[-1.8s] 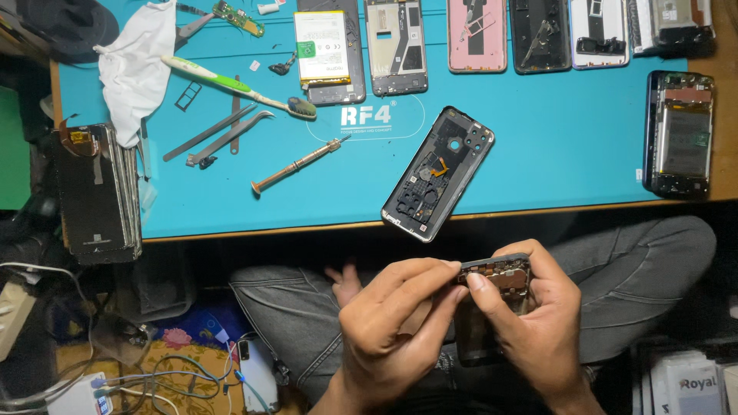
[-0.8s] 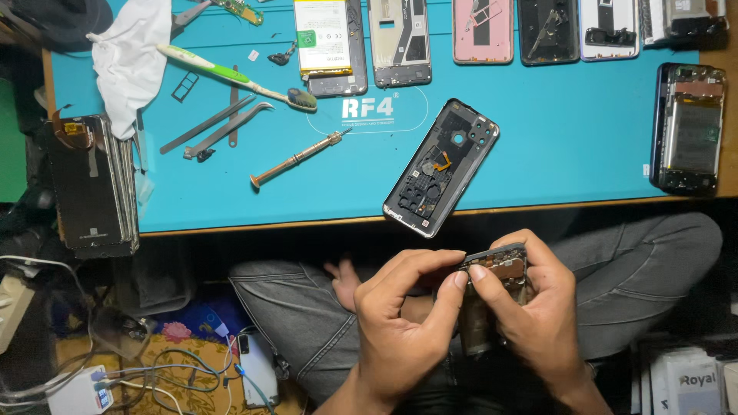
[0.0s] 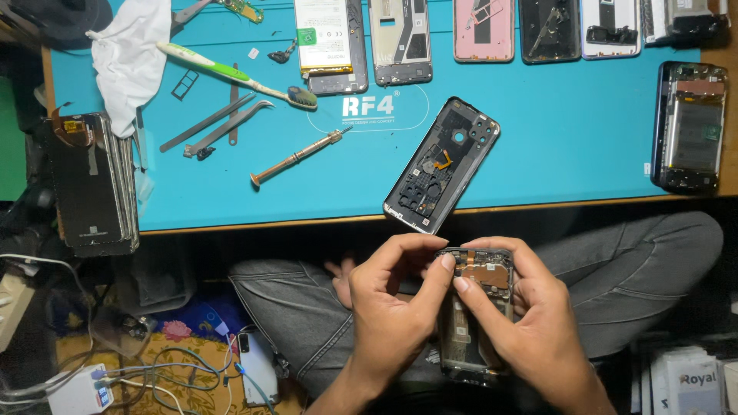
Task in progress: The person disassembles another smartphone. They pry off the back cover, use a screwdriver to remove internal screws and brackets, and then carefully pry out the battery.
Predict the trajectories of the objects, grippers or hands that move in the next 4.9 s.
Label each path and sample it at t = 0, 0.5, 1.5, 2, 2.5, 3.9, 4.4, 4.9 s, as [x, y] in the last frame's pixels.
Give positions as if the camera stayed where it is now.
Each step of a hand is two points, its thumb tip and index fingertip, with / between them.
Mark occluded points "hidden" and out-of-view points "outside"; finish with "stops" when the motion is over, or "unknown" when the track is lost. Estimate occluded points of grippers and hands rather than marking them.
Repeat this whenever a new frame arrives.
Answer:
opened smartphone body with orange flex cables: [474, 312] [475, 315] [476, 310] [483, 312] [489, 303] [490, 307] [484, 314] [470, 325]
translucent battery adhesive film: [468, 334] [469, 336] [472, 335] [475, 330] [485, 321] [483, 327] [479, 336] [475, 344]
left hand: [448, 255]/[448, 244] [446, 258]/[441, 235] [453, 268]/[454, 252] [456, 260]/[460, 243] [458, 258]/[460, 239] [458, 269]/[462, 261] [451, 269]/[457, 261] [452, 260]/[455, 254]
right hand: [460, 282]/[467, 251] [462, 283]/[467, 253] [464, 285]/[472, 257] [470, 279]/[475, 252] [480, 268]/[481, 244] [472, 282]/[480, 253] [463, 291]/[467, 259] [481, 284]/[450, 245]

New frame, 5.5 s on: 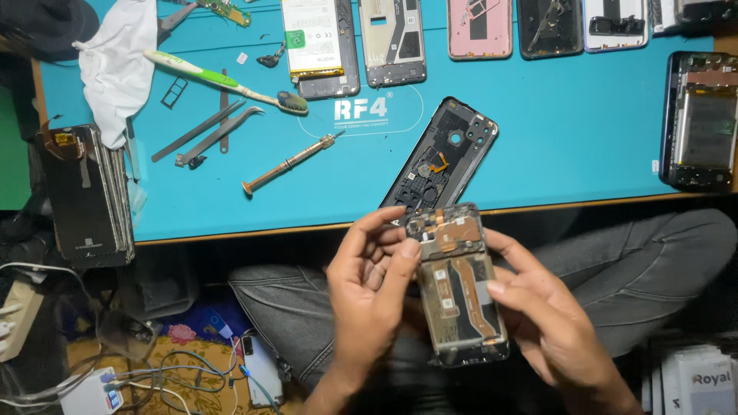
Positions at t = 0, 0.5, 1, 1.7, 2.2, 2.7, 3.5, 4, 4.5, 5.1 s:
opened smartphone body with orange flex cables: [457, 285] [485, 263] [505, 266] [534, 248] [541, 199] [561, 126] [565, 113] [574, 113] [563, 123] [585, 108]
translucent battery adhesive film: [460, 302] [484, 282] [501, 284] [537, 266] [547, 217] [569, 143] [601, 111] [612, 129] [593, 144] [583, 147]
left hand: [417, 247]/[405, 215] [452, 252]/[450, 242] [471, 239]/[462, 238] [527, 255]/[530, 247] [541, 195]/[543, 189] [573, 107]/[579, 101] [598, 115]/[596, 98] [600, 121]/[604, 127] [567, 140]/[594, 104] [583, 178]/[569, 187]
right hand: [491, 284]/[464, 234] [535, 240]/[468, 216] [551, 252]/[483, 227] [568, 229]/[511, 204] [583, 170]/[518, 151] [593, 91]/[542, 86] [593, 86]/[544, 70] [584, 87]/[540, 101] [590, 87]/[531, 93] [622, 106]/[534, 100]

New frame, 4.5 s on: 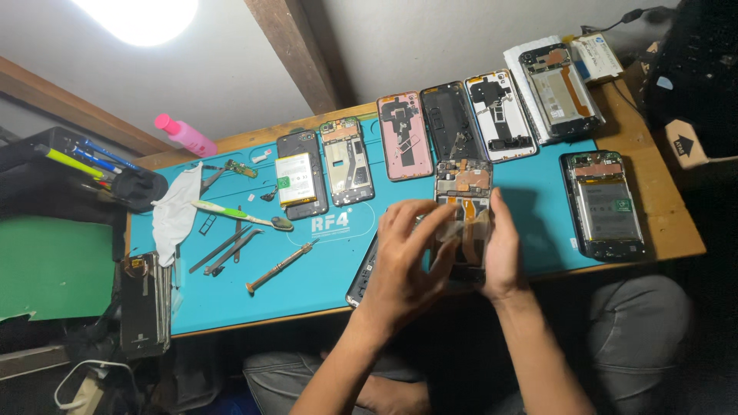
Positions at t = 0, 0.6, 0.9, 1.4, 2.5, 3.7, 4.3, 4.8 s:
opened smartphone body with orange flex cables: [464, 221] [474, 211] [476, 212] [493, 212] [492, 213] [494, 218] [502, 207] [480, 218]
translucent battery adhesive film: [466, 239] [462, 244] [456, 256] [461, 252] [461, 252] [481, 282] [483, 339] [397, 303]
left hand: [452, 237]/[455, 214] [466, 263]/[463, 270] [456, 263]/[452, 266] [475, 266]/[473, 248] [456, 270]/[449, 241] [482, 303]/[482, 290] [463, 339]/[471, 336] [414, 311]/[411, 299]
right hand: [491, 191]/[451, 198] [513, 203]/[450, 204] [514, 196]/[450, 198] [535, 213]/[467, 201] [530, 209]/[467, 194] [540, 217]/[470, 204] [541, 201]/[493, 164] [514, 210]/[464, 174]

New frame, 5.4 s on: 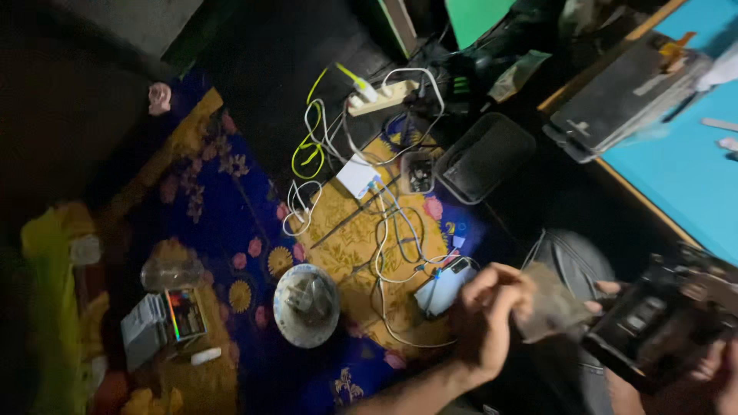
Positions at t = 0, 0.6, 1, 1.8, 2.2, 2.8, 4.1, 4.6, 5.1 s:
opened smartphone body with orange flex cables: [663, 323] [555, 282] [571, 292] [586, 295] [648, 344] outside outside outside outside
translucent battery adhesive film: [549, 304] [314, 271] [316, 273] [359, 234] [386, 232] hidden hidden hidden hidden
white bowl with blue patterned rim: [306, 305] [306, 305] [306, 305] [359, 237] [383, 237] hidden hidden hidden hidden
left hand: [521, 291]/[527, 292] [326, 283]/[321, 281] [416, 262]/[421, 262] [379, 268]/[388, 264] [530, 275]/[544, 272] outside outside outside outside
right hand: [685, 328]/[601, 267] [582, 276]/[528, 261] [636, 298]/[627, 315] [637, 300]/[654, 336] [723, 334]/[627, 286] outside outside outside outside

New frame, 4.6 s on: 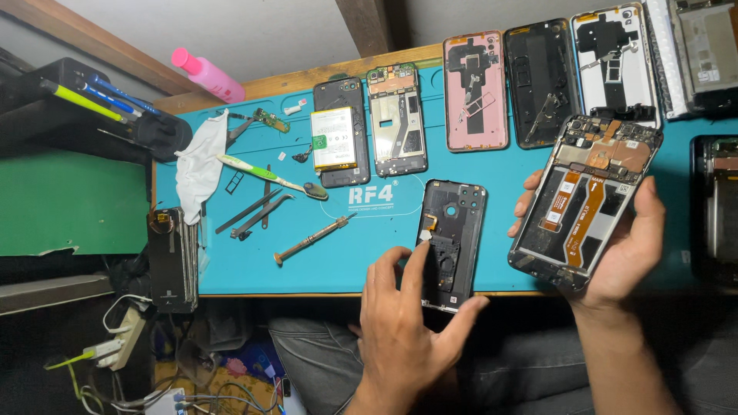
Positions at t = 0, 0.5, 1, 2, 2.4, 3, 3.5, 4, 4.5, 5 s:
opened smartphone body with orange flex cables: [586, 203] [586, 203] [585, 208] [585, 205] [591, 202] [579, 205] [570, 209] [553, 212] [553, 208] [563, 209]
gray phone back cover with black interior: [449, 246] [452, 242] [444, 226] [453, 309] [450, 227] [451, 240] stops
curved metal tweezers: [261, 214] [261, 214] [261, 214] [261, 214] [261, 214] [261, 214] [261, 214] [261, 214] [261, 214] [283, 201]
left hand: [480, 297]/[423, 245] [472, 294]/[443, 239] [411, 271]/[426, 232] [449, 324]/[463, 296] [427, 286]/[432, 229] [478, 279]/[428, 226] [341, 256]/[328, 238] [309, 241]/[310, 232] [306, 241]/[297, 228] [271, 223]/[262, 211]
right hand: [645, 182]/[548, 168] [647, 183]/[550, 168] [650, 184]/[551, 172] [644, 185]/[550, 169] [655, 186]/[559, 168] [644, 183]/[549, 168] [629, 186]/[538, 175] [609, 190]/[528, 177] [602, 189]/[531, 169] [608, 192]/[533, 172]

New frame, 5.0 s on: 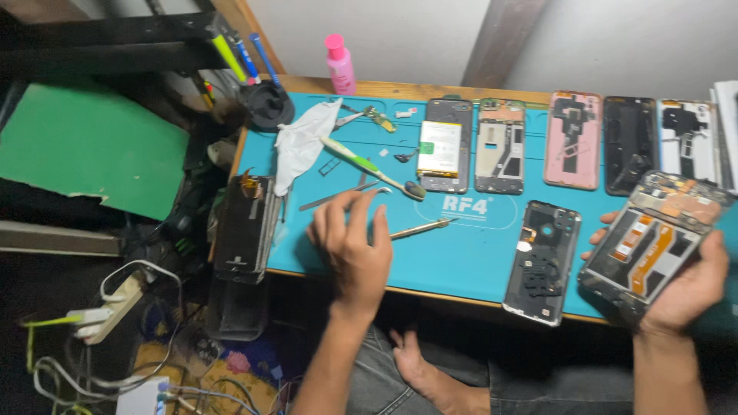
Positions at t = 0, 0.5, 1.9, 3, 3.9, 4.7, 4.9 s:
opened smartphone body with orange flex cables: [657, 244] [649, 247] [671, 281] [645, 299] [665, 320] [602, 292] [601, 296]
curved metal tweezers: [370, 194] [365, 202] [518, 333] [549, 364] [539, 371] [536, 369] [512, 357]
left hand: [379, 208]/[377, 194] [396, 205]/[387, 189] [550, 339]/[564, 313] [583, 370]/[571, 372] [575, 375]/[561, 384] [570, 369]/[558, 377] [548, 356]/[538, 364]
right hand: [712, 234]/[625, 211] [717, 231]/[626, 213] outside/[641, 237] [718, 310]/[594, 267] outside/[612, 278] [650, 310]/[584, 258] [587, 345]/[576, 267]

